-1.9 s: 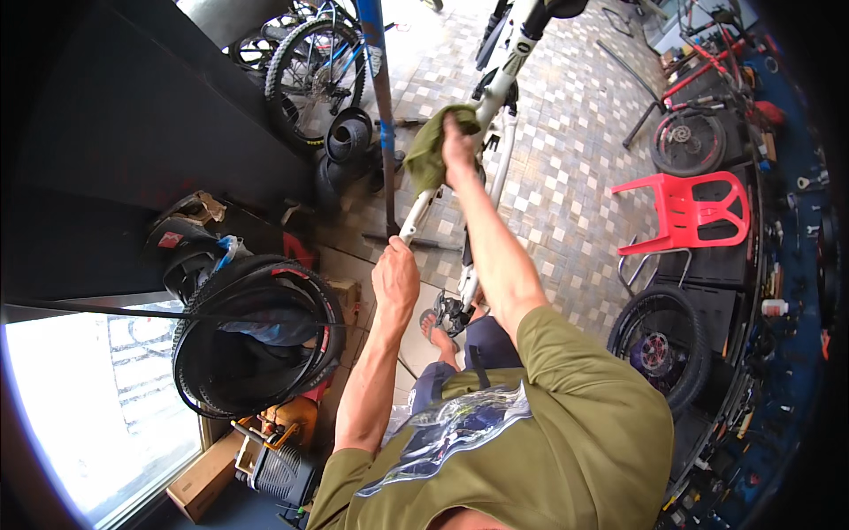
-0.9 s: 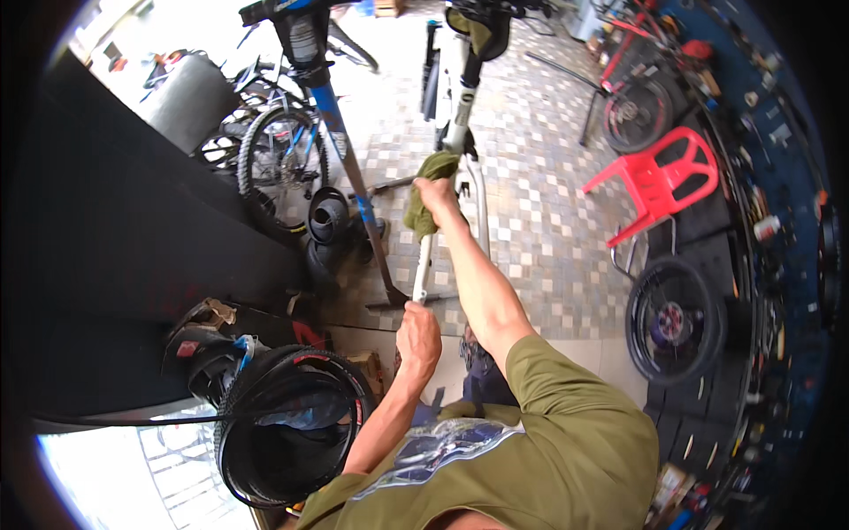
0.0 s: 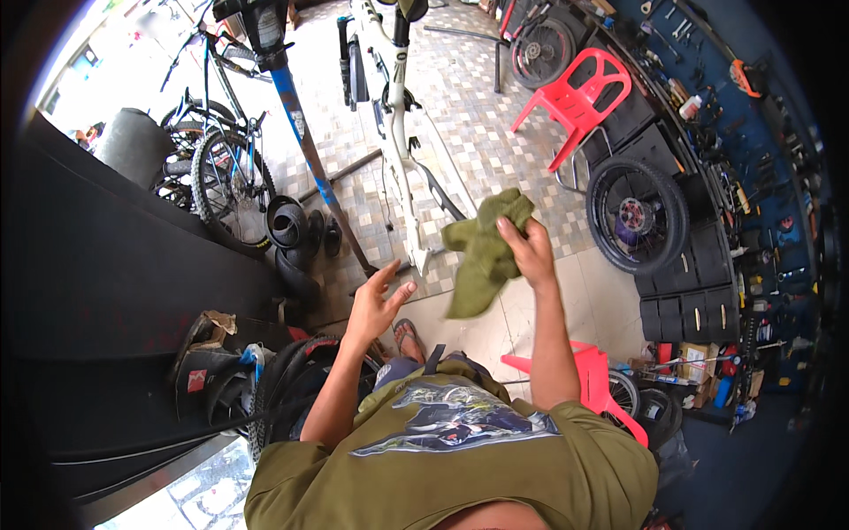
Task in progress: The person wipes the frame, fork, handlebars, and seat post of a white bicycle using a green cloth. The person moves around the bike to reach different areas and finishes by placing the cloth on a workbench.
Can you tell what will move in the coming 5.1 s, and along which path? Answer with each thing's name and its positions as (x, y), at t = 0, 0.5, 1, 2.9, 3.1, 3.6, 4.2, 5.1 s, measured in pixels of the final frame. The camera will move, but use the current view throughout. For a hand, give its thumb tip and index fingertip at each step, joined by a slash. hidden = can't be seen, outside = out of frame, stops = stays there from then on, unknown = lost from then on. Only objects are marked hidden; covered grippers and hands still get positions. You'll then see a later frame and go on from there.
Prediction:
green cloth: (487, 249) (462, 313) (426, 348) (449, 225) (450, 237) (445, 214) (458, 214) (432, 191)
left hand: (416, 288)/(400, 263) (453, 307)/(453, 301) (409, 327)/(415, 310) (445, 212)/(461, 211) (459, 230)/(481, 234) (419, 185)/(436, 189) (438, 198)/(458, 201) (421, 177)/(435, 179)
right hand: (497, 220)/(489, 217) (479, 319)/(487, 301) (446, 355)/(448, 331) (464, 207)/(476, 217) (466, 206)/(478, 216) (463, 211)/(475, 218) (478, 212)/(490, 217) (468, 215)/(480, 220)

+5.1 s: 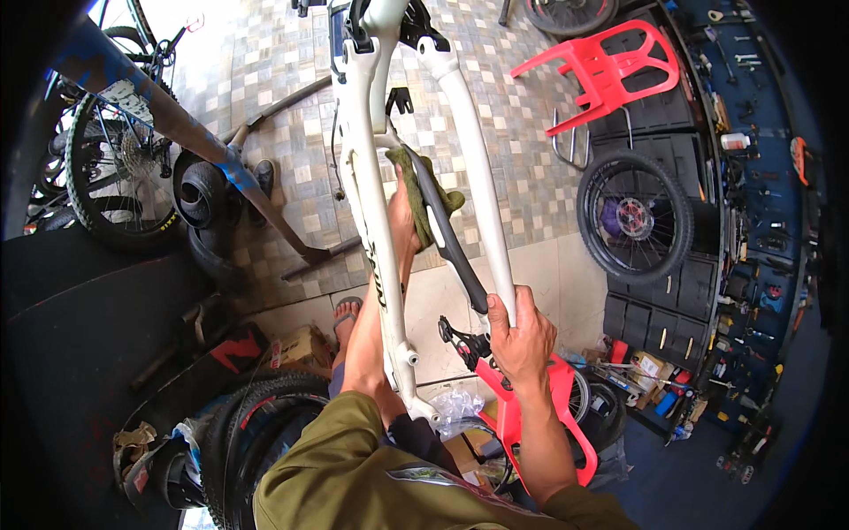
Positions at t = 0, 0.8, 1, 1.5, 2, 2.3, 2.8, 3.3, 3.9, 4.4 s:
green cloth: (421, 195) (399, 158) (403, 158) (386, 197) (404, 183) (414, 207) (351, 338) (294, 508) (272, 420) (392, 309)
left hand: (405, 167)/(428, 174) (390, 144)/(400, 160) (383, 146)/(409, 162) (360, 183)/(371, 174) (396, 146)/(408, 159) (391, 154)/(413, 157) (307, 328)/(347, 308) (254, 467)/(277, 427) (295, 411)/(275, 389) (418, 314)/(416, 301)
right hand: (491, 295)/(505, 299) (490, 310)/(503, 309) (492, 310)/(504, 309) (493, 301)/(506, 299) (492, 299)/(509, 299) (495, 299)/(513, 299) (518, 314)/(537, 297) outside (482, 377)/(500, 355) (497, 294)/(512, 290)

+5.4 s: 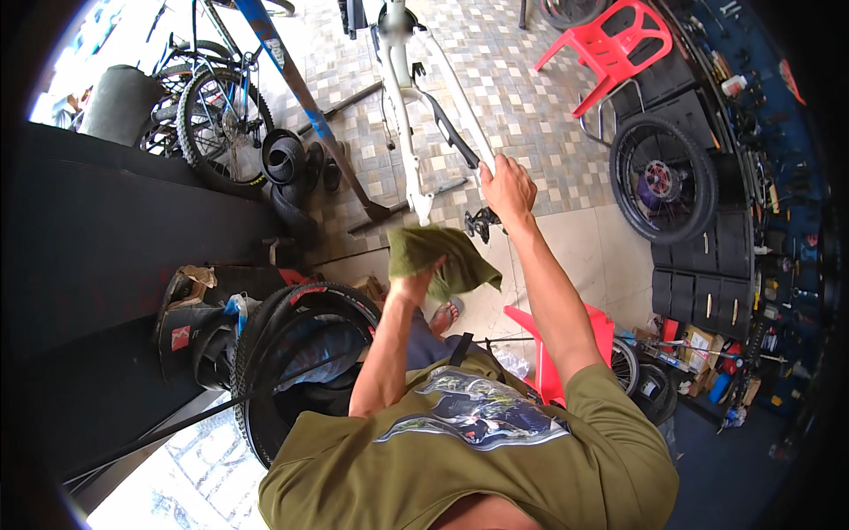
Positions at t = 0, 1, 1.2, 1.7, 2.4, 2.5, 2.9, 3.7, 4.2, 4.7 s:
green cloth: (440, 258) (432, 202) (425, 177) (410, 179) (405, 132) (392, 124) (392, 54) (400, 147) (320, 196) (416, 137)
left hand: (425, 237)/(433, 224) (418, 199)/(428, 186) (410, 174)/(420, 161) (373, 177)/(390, 164) (427, 136)/(428, 123) (414, 129)/(415, 123) (401, 42)/(406, 46) (419, 151)/(422, 146) (314, 177)/(335, 166) (417, 121)/(430, 129)
right hand: (483, 165)/(497, 168) (483, 166)/(495, 166) (481, 162)/(494, 162) (482, 160)/(495, 159) (495, 171)/(506, 172) (488, 174)/(499, 174) (490, 180)/(501, 180) (492, 180)/(503, 180) (456, 142)/(480, 117) (408, 195)/(420, 146)

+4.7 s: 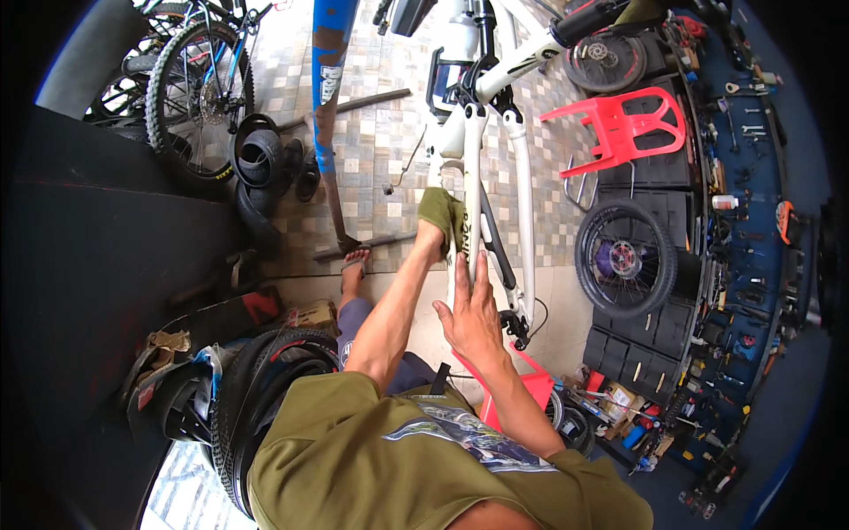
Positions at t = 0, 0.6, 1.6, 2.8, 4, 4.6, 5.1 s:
green cloth: (440, 212) (435, 198) (418, 167) (419, 203) (406, 165) (422, 146) (403, 154)
left hand: (448, 195)/(458, 206) (431, 176)/(450, 187) (439, 152)/(445, 165) (414, 180)/(448, 194) (428, 156)/(431, 158) (430, 137)/(429, 148) (405, 137)/(411, 143)
right hand: (438, 303)/(467, 257) (450, 318)/(483, 287) (442, 333)/(444, 334) (453, 329)/(455, 330) stops

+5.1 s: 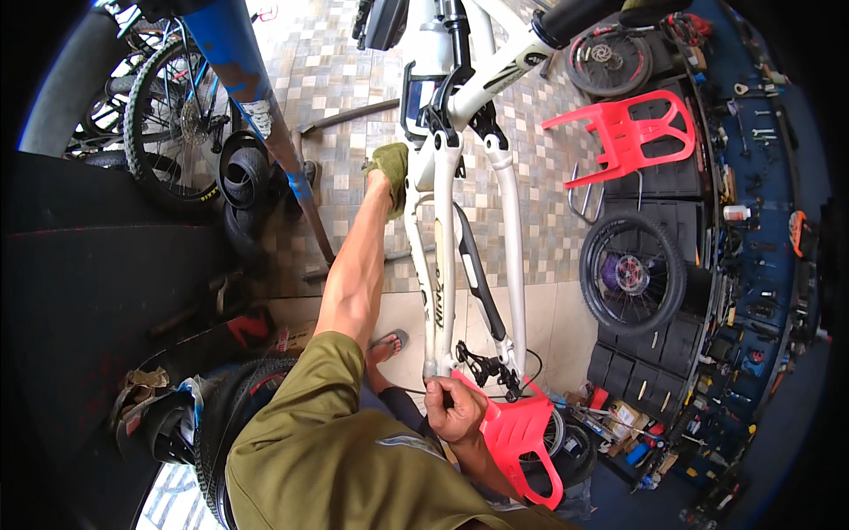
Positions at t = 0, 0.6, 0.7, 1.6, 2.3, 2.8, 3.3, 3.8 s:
green cloth: (390, 172) (416, 158) (410, 155) (388, 180) (391, 153) (365, 174) (393, 137) (399, 175)
left hand: (391, 153)/(399, 159) (452, 184)/(454, 169) (467, 185)/(467, 169) (409, 168)/(418, 183) (401, 154)/(396, 166) (373, 166)/(373, 165) (395, 137)/(400, 130) (403, 171)/(412, 167)

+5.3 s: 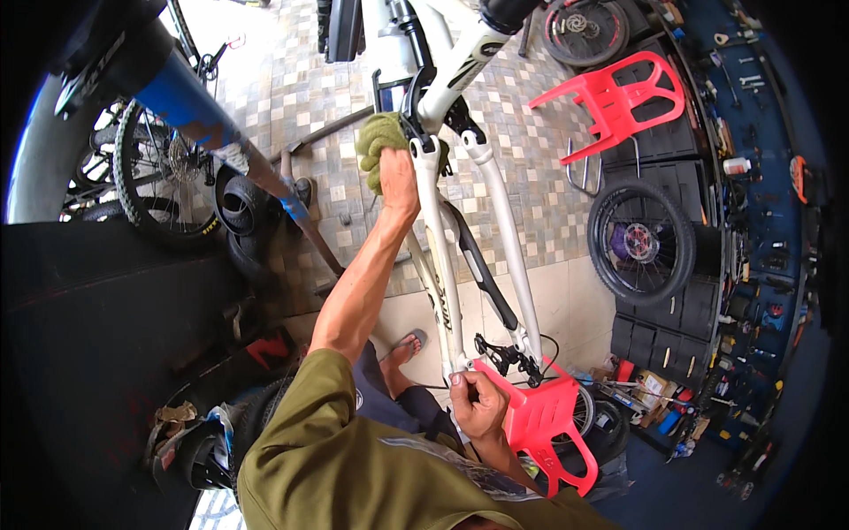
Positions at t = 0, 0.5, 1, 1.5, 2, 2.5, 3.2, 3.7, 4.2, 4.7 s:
green cloth: (382, 143) (360, 204) (403, 67) (423, 90) (376, 111) (611, 321) (587, 199) (440, 107) (495, 115) (558, 242)
left hand: (419, 165)/(414, 151) (355, 184)/(353, 183) (421, 97)/(406, 89) (435, 86)/(418, 77) (368, 98)/(353, 113) (608, 323)/(599, 310) (491, 231)/(445, 219) (488, 221)/(468, 229) (465, 270)/(436, 269) (520, 285)/(514, 211)
right hand: (454, 377)/(457, 378) (449, 378)/(449, 374) (504, 393)/(506, 383) (487, 365)/(492, 352) (516, 376)/(520, 363) (605, 341)/(613, 322) (589, 189)/(572, 158) (442, 120)/(424, 118) (523, 116)/(499, 100) (566, 263)/(542, 241)

